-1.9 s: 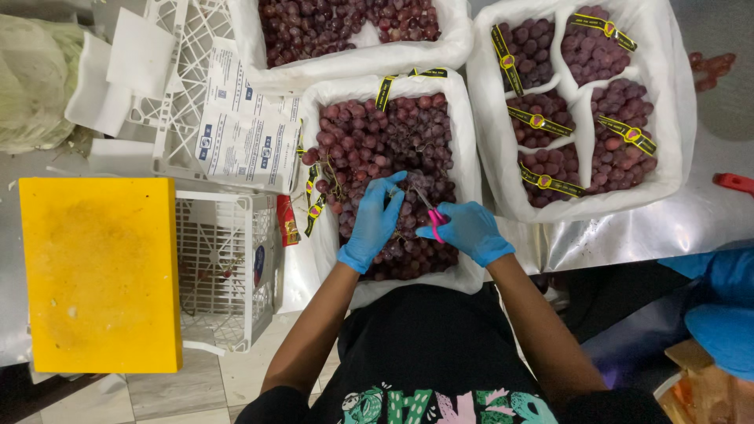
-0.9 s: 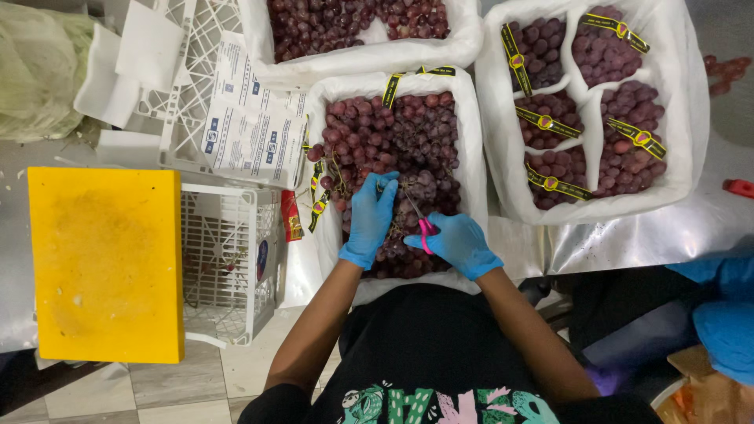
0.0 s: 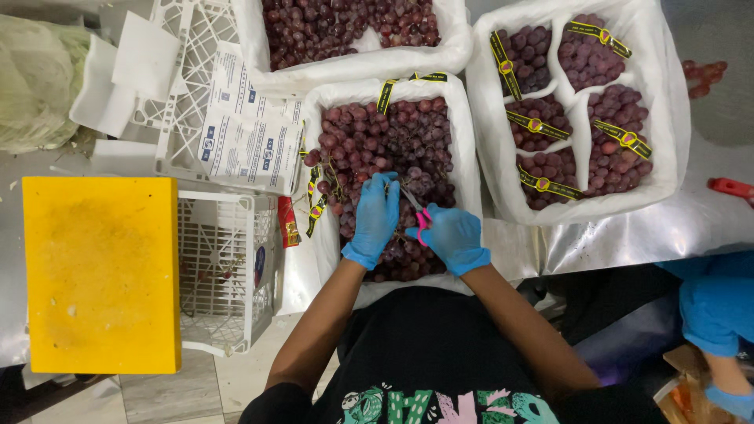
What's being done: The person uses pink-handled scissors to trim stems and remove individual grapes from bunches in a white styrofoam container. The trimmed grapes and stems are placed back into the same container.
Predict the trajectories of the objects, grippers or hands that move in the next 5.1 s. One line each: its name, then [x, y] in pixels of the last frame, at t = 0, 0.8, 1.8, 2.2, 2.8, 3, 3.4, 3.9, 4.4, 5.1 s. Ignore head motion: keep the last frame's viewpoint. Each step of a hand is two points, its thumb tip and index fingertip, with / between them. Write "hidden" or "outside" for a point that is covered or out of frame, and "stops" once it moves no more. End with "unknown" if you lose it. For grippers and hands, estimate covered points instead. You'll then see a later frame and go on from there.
pink-handled scissors: [421, 214] [424, 214] [427, 208] [431, 204] [433, 206] [432, 212] [426, 208] [431, 216] [431, 208] [432, 204]
left hand: [397, 184]/[392, 183] [393, 181]/[390, 184] [389, 182]/[391, 183] [403, 195]/[400, 195] [395, 187]/[397, 188] [396, 189]/[397, 191] [399, 189]/[398, 190] [399, 196]/[397, 198] [404, 204]/[393, 209] [402, 193]/[399, 198]
right hand: [407, 231]/[431, 221] [409, 226]/[422, 237] [414, 225]/[430, 224] [420, 226]/[441, 216] [419, 225]/[442, 218] [423, 236]/[445, 219] [415, 223]/[435, 210] [417, 212]/[419, 232] [416, 221]/[428, 227] [415, 216]/[441, 209]

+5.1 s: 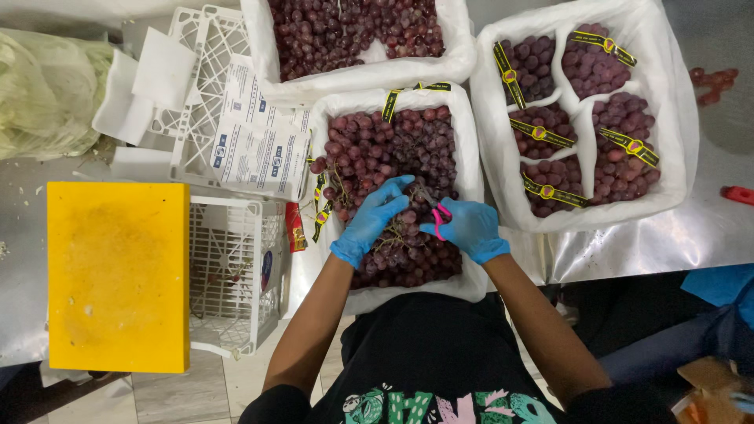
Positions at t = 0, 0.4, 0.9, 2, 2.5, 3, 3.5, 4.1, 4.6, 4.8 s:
pink-handled scissors: [437, 211] [447, 220] [443, 210] [433, 226] [428, 219] [435, 221] [435, 224] [438, 212] stops
left hand: [407, 200]/[404, 205] [409, 209]/[406, 211] [409, 209]/[403, 210] [402, 179]/[412, 184] [406, 183]/[414, 184] [403, 183]/[409, 186] [403, 180]/[409, 183] [409, 187]/[418, 181] [414, 189]/[418, 190] [401, 182]/[407, 184]
right hand: [419, 222]/[446, 216] [436, 236]/[452, 239] [428, 225]/[442, 229] [425, 227]/[421, 245] [413, 236]/[438, 227] [421, 241]/[446, 229] [423, 241]/[440, 243] [423, 223]/[435, 232] [423, 209]/[425, 227] [431, 207]/[423, 221]

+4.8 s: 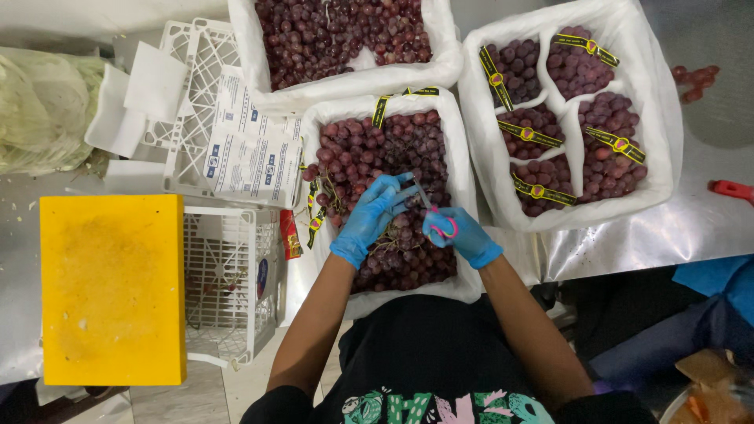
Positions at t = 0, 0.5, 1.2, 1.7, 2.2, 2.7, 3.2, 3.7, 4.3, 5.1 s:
pink-handled scissors: [432, 213] [430, 221] [428, 219] [448, 234] [434, 250] [442, 250] [450, 234] [441, 225] [418, 126] [455, 156]
large red grape bunch with branching stem: [401, 227] [399, 229] [399, 229] [396, 221] [404, 209] [406, 208] [410, 155] [405, 152] [400, 152] [411, 159]
left hand: [394, 186]/[399, 188] [383, 189]/[389, 188] [383, 187]/[388, 186] [375, 183]/[382, 170] [397, 233]/[386, 220] [393, 212]/[385, 208] [401, 141]/[396, 143] [384, 148]/[386, 136] [411, 143]/[407, 135] [405, 166]/[403, 166]
right hand: [425, 210]/[417, 224] [450, 208]/[423, 244] [438, 202]/[422, 229] [434, 224]/[429, 243] [422, 269]/[418, 259] [434, 270]/[431, 262] [439, 249]/[433, 243] [427, 236]/[423, 235] [405, 124]/[414, 112] [436, 172]/[441, 163]

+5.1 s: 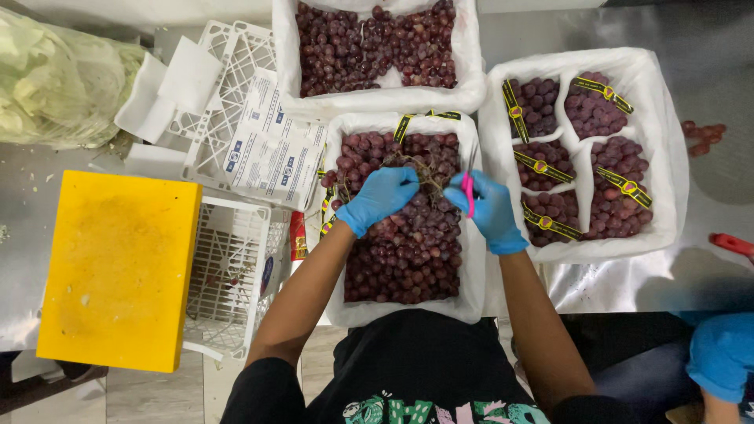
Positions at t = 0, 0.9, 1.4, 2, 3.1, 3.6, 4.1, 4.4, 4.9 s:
pink-handled scissors: [468, 180] [436, 222] [433, 268] [426, 263] [431, 274] [428, 268] [426, 281] [423, 288] [423, 287]
small red grape bunch: hidden [400, 231] [388, 226] [401, 226] [400, 245] [405, 249] [388, 257] [390, 262] [383, 265]
left hand: [418, 185]/[415, 184] [402, 214]/[405, 216] [355, 215]/[363, 216] [371, 227]/[381, 224] [375, 248]/[385, 252] [374, 247]/[382, 251] [369, 249]/[378, 251] [377, 263]/[383, 271] [366, 257]/[371, 264]
right hand: [448, 193]/[454, 185] [430, 241]/[433, 241] [428, 301]/[424, 288] [414, 281]/[415, 281] [416, 304]/[422, 284] [412, 293]/[430, 285] [420, 316]/[431, 305] [420, 325]/[430, 310] [421, 322]/[424, 312]

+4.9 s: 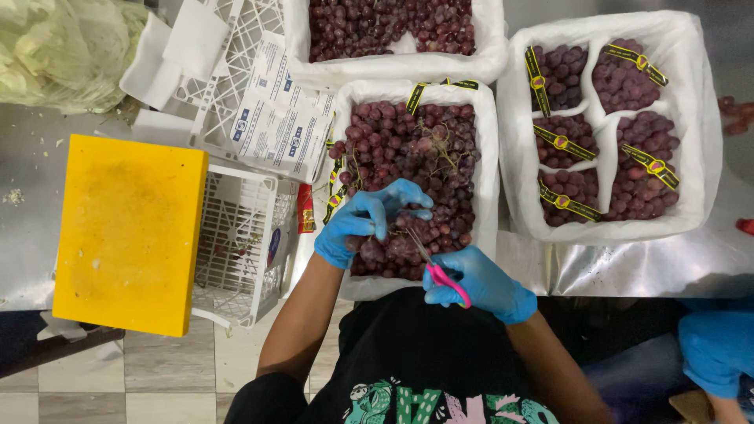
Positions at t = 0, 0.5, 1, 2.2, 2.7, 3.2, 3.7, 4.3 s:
pink-handled scissors: [431, 265] [425, 254] [441, 247] [422, 233] [425, 231] [428, 231] [470, 226] [420, 248]
small red grape bunch: [391, 240] [393, 241] [406, 203] [409, 189] [415, 194] [416, 195] hidden hidden
left hand: [373, 231]/[378, 239] [388, 233]/[393, 243] [399, 187]/[404, 181] [395, 200]/[399, 200] [401, 202]/[405, 206] [398, 200]/[402, 206] [377, 196]/[381, 203] [369, 231]/[373, 232]
right hand: [428, 299]/[431, 290] [418, 284]/[429, 281] [430, 272]/[431, 270] [406, 246]/[412, 257] [409, 244]/[416, 256] [413, 245]/[421, 253] [452, 235]/[455, 243] [409, 231]/[413, 263]

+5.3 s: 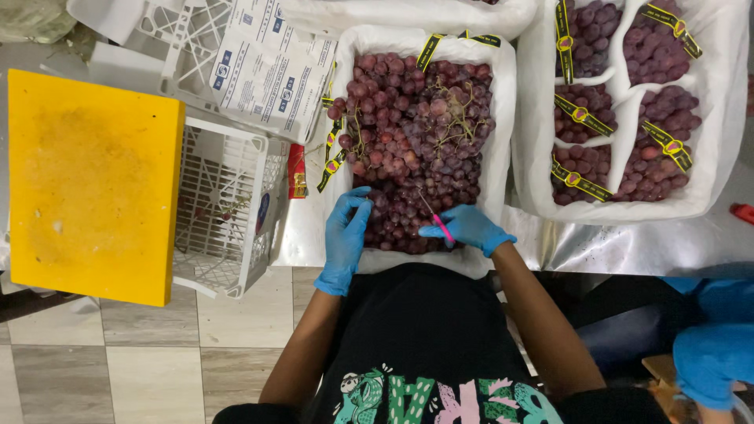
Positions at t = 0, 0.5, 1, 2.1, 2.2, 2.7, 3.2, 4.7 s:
pink-handled scissors: [436, 218] [441, 204] [438, 195] [420, 214] [420, 213] [417, 212] [424, 214] [419, 207]
small red grape sprig: hidden hidden [378, 200] [401, 181] [402, 178] [403, 181] [400, 191] [410, 192]
left hand: [368, 205]/[369, 208] [369, 208]/[371, 209] [367, 201]/[373, 204] [385, 176]/[392, 176] [386, 176]/[393, 176] [391, 182]/[398, 182] [384, 177]/[388, 177] [405, 172]/[410, 168]
right hand: [423, 234]/[441, 240] [429, 221]/[458, 221] [421, 206]/[445, 216] [410, 228]/[411, 235] [410, 227]/[410, 233] [404, 226]/[408, 235] [409, 229]/[422, 240] [407, 219]/[432, 213]

